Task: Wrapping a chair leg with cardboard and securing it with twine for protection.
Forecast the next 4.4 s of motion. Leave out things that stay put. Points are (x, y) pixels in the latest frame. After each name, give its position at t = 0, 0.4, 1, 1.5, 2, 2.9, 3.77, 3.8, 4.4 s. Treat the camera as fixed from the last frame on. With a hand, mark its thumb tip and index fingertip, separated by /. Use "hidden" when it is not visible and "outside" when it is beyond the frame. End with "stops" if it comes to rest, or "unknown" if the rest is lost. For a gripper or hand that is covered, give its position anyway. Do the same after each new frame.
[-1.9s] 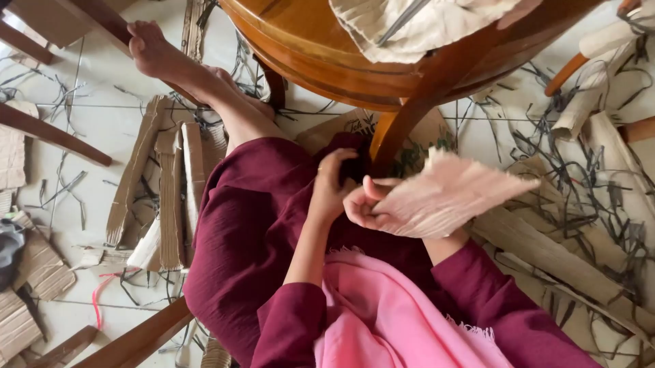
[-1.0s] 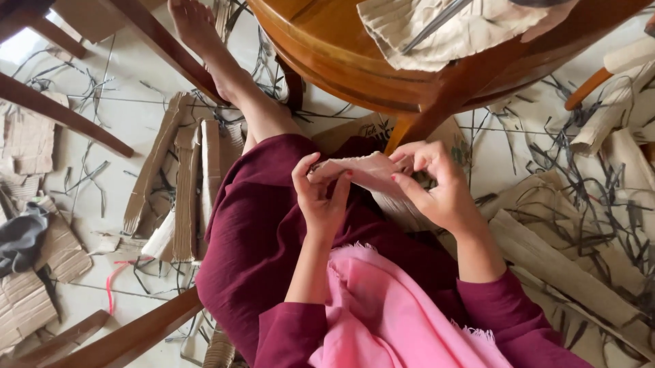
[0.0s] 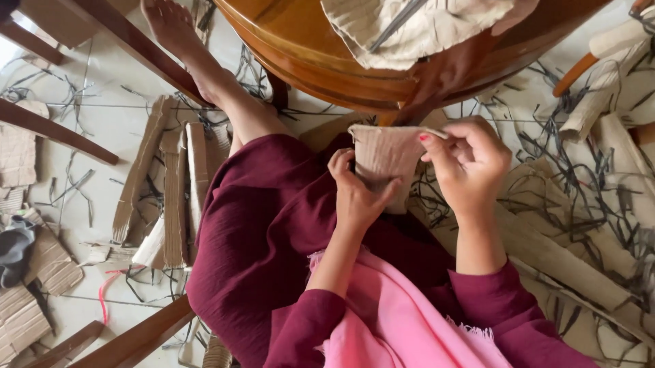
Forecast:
beige corrugated cardboard piece: (389, 162) (389, 161) (384, 158) (400, 162) (393, 161) (384, 166) (414, 159) (414, 159) (397, 157)
dark grey plastic twine: hidden hidden hidden hidden hidden (450, 179) (400, 157) (398, 157) (357, 139)
left hand: (394, 180)/(351, 153) (364, 187)/(343, 165) (360, 190)/(343, 152) (380, 179)/(358, 172) (374, 176)/(354, 177) (368, 170)/(341, 158) (408, 148)/(399, 139) (405, 149)/(398, 144) (381, 134)/(366, 132)
right hand: (427, 131)/(439, 137) (433, 136)/(445, 140) (433, 132)/(434, 140) (442, 167)/(439, 160) (399, 182)/(404, 182) (455, 169)/(456, 186) (466, 151)/(465, 142) (465, 154)/(466, 141) (423, 150)/(436, 127)

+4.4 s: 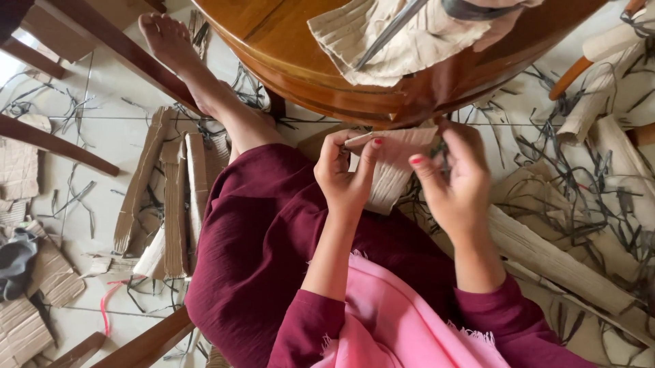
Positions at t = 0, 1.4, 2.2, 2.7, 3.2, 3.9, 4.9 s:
beige corrugated cardboard piece: (393, 164) (393, 164) (405, 146) (408, 138) (399, 139) (399, 141) (390, 138)
dark grey plastic twine: (353, 146) (328, 160) (366, 155) (407, 133) (422, 137) (419, 182) (408, 179)
left hand: (376, 141)/(361, 140) (381, 142)/(380, 145) (403, 139)/(422, 145) (402, 149)/(428, 135) (429, 162)/(437, 135) (419, 159)/(427, 158) (406, 161)/(422, 150)
right hand: (419, 157)/(432, 132) (405, 130)/(433, 116) (421, 119)/(431, 127) (449, 141)/(453, 149) (415, 176)/(422, 176) (425, 133)/(436, 124) (417, 140)/(427, 131)

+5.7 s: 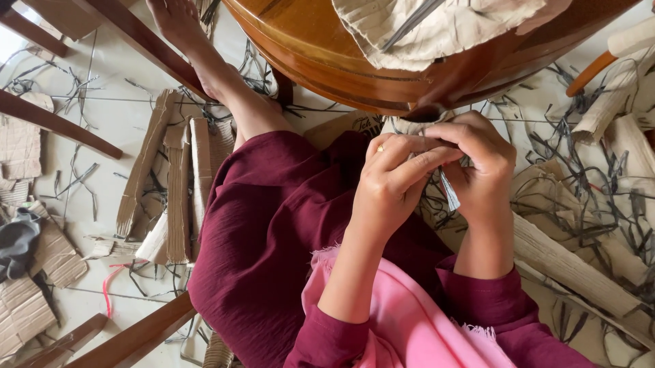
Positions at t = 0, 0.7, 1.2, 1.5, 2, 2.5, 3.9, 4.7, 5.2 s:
dark grey plastic twine: (442, 179) (440, 177) (435, 173) (431, 170) (431, 170) (430, 169) (426, 166) (420, 166) (416, 166)
left hand: (438, 154)/(453, 152) (437, 155)/(453, 150) (429, 152)/(447, 148) (425, 150)/(441, 146) (426, 152)/(440, 147) (424, 153)/(439, 150) (424, 154)/(437, 148) (421, 152)/(434, 148) (420, 148)/(433, 143)
right hand: (449, 134)/(425, 130) (446, 131)/(432, 136) (438, 130)/(427, 135) (433, 131)/(423, 135) (432, 134)/(425, 139) (432, 137)/(423, 139) (434, 144)/(419, 143) (431, 145)/(423, 149) (426, 143)/(424, 149)

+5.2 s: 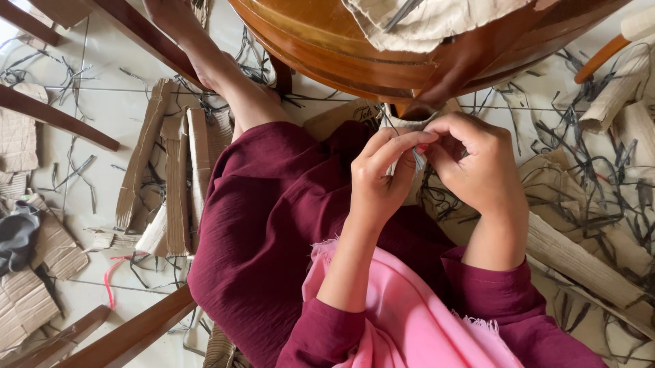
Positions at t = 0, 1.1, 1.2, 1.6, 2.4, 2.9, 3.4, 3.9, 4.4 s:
beige corrugated cardboard piece: (407, 125) (406, 127) (406, 128) (406, 128) (405, 129) (408, 161) (406, 164) stops
dark grey plastic twine: (419, 156) (414, 155) (412, 155) (412, 155) (392, 163) (407, 152) (401, 151) stops
left hand: (423, 138)/(437, 133) (417, 141)/(430, 136) (416, 142)/(429, 137) (416, 143)/(427, 137) (421, 142)/(429, 137) (410, 140)/(420, 137) (387, 134)/(395, 128) (391, 134)/(401, 132) (391, 134)/(401, 127)
right hand: (429, 133)/(427, 138) (426, 133)/(420, 138) (426, 133)/(418, 140) (427, 141)/(419, 146) (427, 139)/(421, 144) (418, 141)/(419, 144) (413, 142)/(420, 148) (412, 146)/(417, 150) (400, 145)/(401, 150)

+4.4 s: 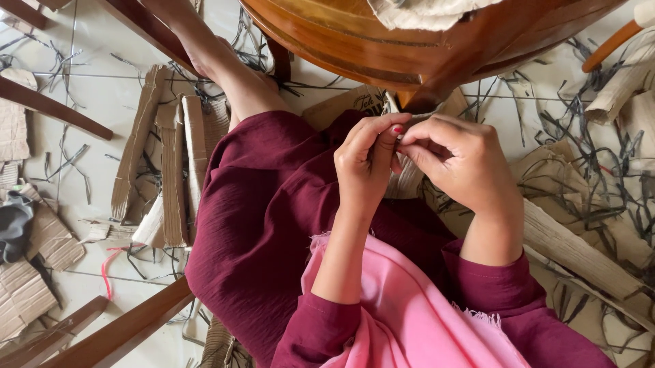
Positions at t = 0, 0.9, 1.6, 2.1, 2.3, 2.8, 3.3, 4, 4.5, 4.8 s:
dark grey plastic twine: (399, 143) (398, 146) (398, 153) (398, 154) (398, 155) (397, 155) (396, 156) (391, 150) (391, 156) (388, 161)
left hand: (393, 124)/(404, 117) (395, 125)/(404, 118) (395, 128)/(404, 124) (394, 129)/(405, 122) (394, 129)/(404, 122) (395, 129)/(405, 121) (395, 130)/(404, 122) (385, 129)/(393, 119) stops
right hand: (403, 135)/(404, 140) (399, 149)/(403, 152) (402, 148)/(400, 150) (404, 147)/(403, 150) (404, 148)/(402, 150) (405, 149)/(403, 152) (403, 152)/(404, 153) (394, 153)/(398, 147) (391, 157)/(389, 147) (387, 162)/(389, 162)

